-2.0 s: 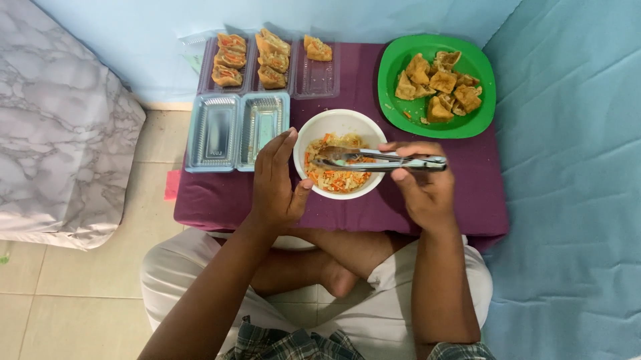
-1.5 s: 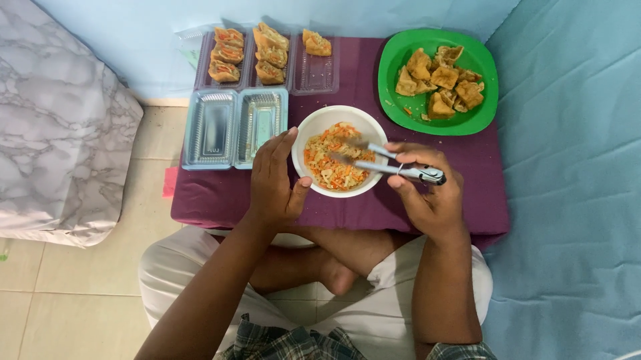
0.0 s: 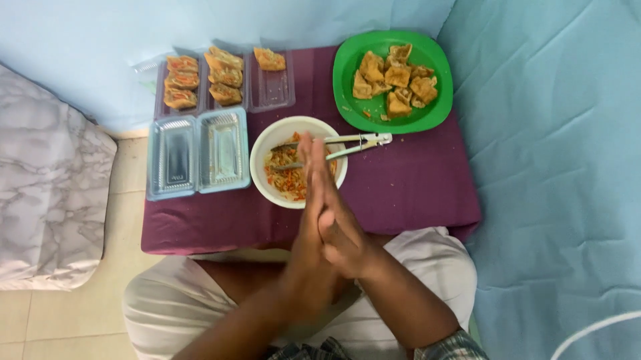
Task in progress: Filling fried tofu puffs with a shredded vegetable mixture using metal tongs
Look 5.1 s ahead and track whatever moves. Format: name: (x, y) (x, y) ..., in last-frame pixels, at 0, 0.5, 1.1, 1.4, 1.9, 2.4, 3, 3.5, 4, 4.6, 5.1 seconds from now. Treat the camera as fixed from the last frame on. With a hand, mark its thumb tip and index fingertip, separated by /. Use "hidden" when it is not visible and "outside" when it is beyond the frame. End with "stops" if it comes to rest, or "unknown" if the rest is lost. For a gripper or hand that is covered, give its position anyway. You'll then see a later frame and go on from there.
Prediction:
metal tongs: (335, 147) (335, 147) (335, 147) (335, 147) (335, 147) (335, 147) (335, 147) (335, 160) (334, 157) (368, 155) (348, 168)
fried tofu puff: (399, 103) (399, 103) (413, 97) (414, 98) (418, 94) (346, 151) (297, 173) (265, 166) stops
left hand: (335, 220)/(323, 166) (348, 159)/(349, 116) (414, 104)/(407, 99) (417, 106)/(414, 105) (403, 106)/(405, 93) (344, 170)/(328, 130) (293, 186)/(275, 165) (270, 177)/(250, 164) stops
right hand: (295, 249)/(288, 172) (399, 148)/(394, 126) (411, 134)/(422, 107) (408, 136)/(419, 106) (429, 137)/(437, 111) (358, 170)/(369, 163) (318, 179)/(317, 166) (373, 148)/(403, 113) (349, 169)/(363, 140) (358, 172)/(369, 148) (334, 179)/(340, 162)

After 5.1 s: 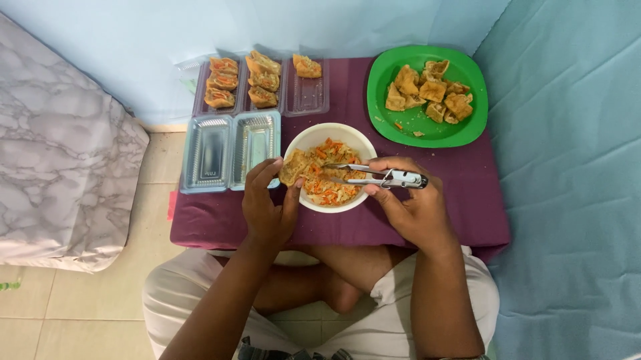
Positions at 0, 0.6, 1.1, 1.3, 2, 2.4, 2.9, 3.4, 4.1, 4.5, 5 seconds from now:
metal tongs: (375, 175) (376, 171) (372, 193) (378, 178) (372, 182) (364, 180) (366, 184) (394, 178) (397, 176) (391, 176) (410, 172)
right hand: (362, 184)/(370, 168) (364, 181)/(374, 165) (361, 197)/(369, 185) (366, 185)/(376, 172) (359, 188)/(369, 174) (352, 184)/(359, 174) (357, 189)/(361, 177) (381, 187)/(393, 177) (403, 186)/(421, 174) (393, 189)/(411, 174) (412, 185)/(431, 171)

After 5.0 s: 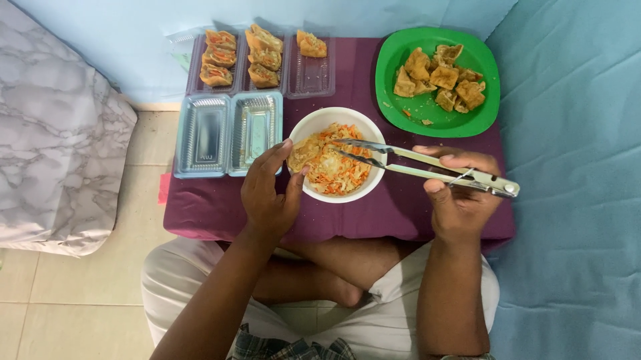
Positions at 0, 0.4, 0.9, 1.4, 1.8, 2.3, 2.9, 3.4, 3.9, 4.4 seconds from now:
metal tongs: (423, 165) (388, 183) (384, 179) (389, 175) (406, 172) (387, 181) (419, 195) (390, 194) (423, 183) (379, 180)
left hand: (304, 168)/(289, 146) (298, 165)/(286, 147) (297, 166)/(284, 146) (299, 167)/(285, 148) (301, 167)/(286, 146) (302, 166)/(285, 144) (308, 172)/(299, 147) (310, 173)/(304, 150) (306, 170)/(294, 150) (305, 168)/(291, 149)
right hand: (427, 180)/(447, 165) (378, 192)/(389, 177) (374, 184)/(384, 172) (378, 180)/(390, 173) (398, 183)/(417, 170) (378, 186)/(387, 178) (413, 216)/(440, 198) (402, 207)/(400, 197) (414, 199)/(438, 185) (373, 188)/(382, 176)

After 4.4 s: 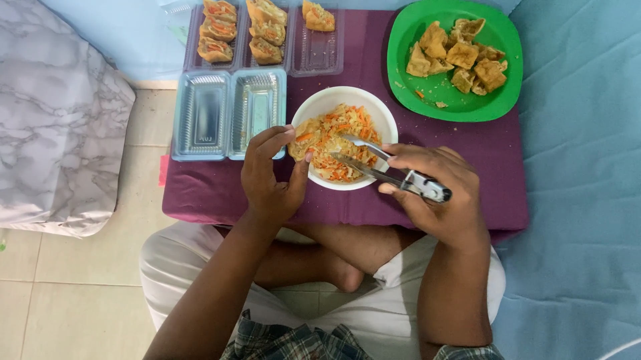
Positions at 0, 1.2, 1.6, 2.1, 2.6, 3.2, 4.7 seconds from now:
metal tongs: (389, 167) (440, 156) (429, 157) (397, 165) (377, 167) (436, 166) (424, 168)
right hand: (381, 175)/(392, 162) (442, 176)/(478, 154) (431, 181)/(466, 154) (382, 175)/(395, 162) (370, 173)/(370, 169) (432, 185)/(462, 168) (422, 192)/(452, 169)

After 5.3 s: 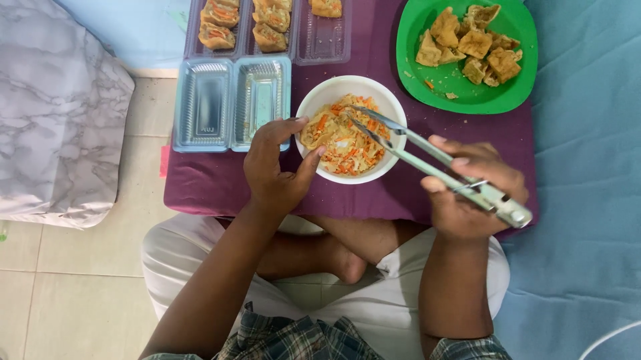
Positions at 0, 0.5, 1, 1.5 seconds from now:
metal tongs: (435, 163) (409, 180) (430, 159) (390, 161)
right hand: (423, 175)/(463, 164) (390, 189)/(429, 185) (407, 172)/(442, 158) (379, 171)/(391, 157)

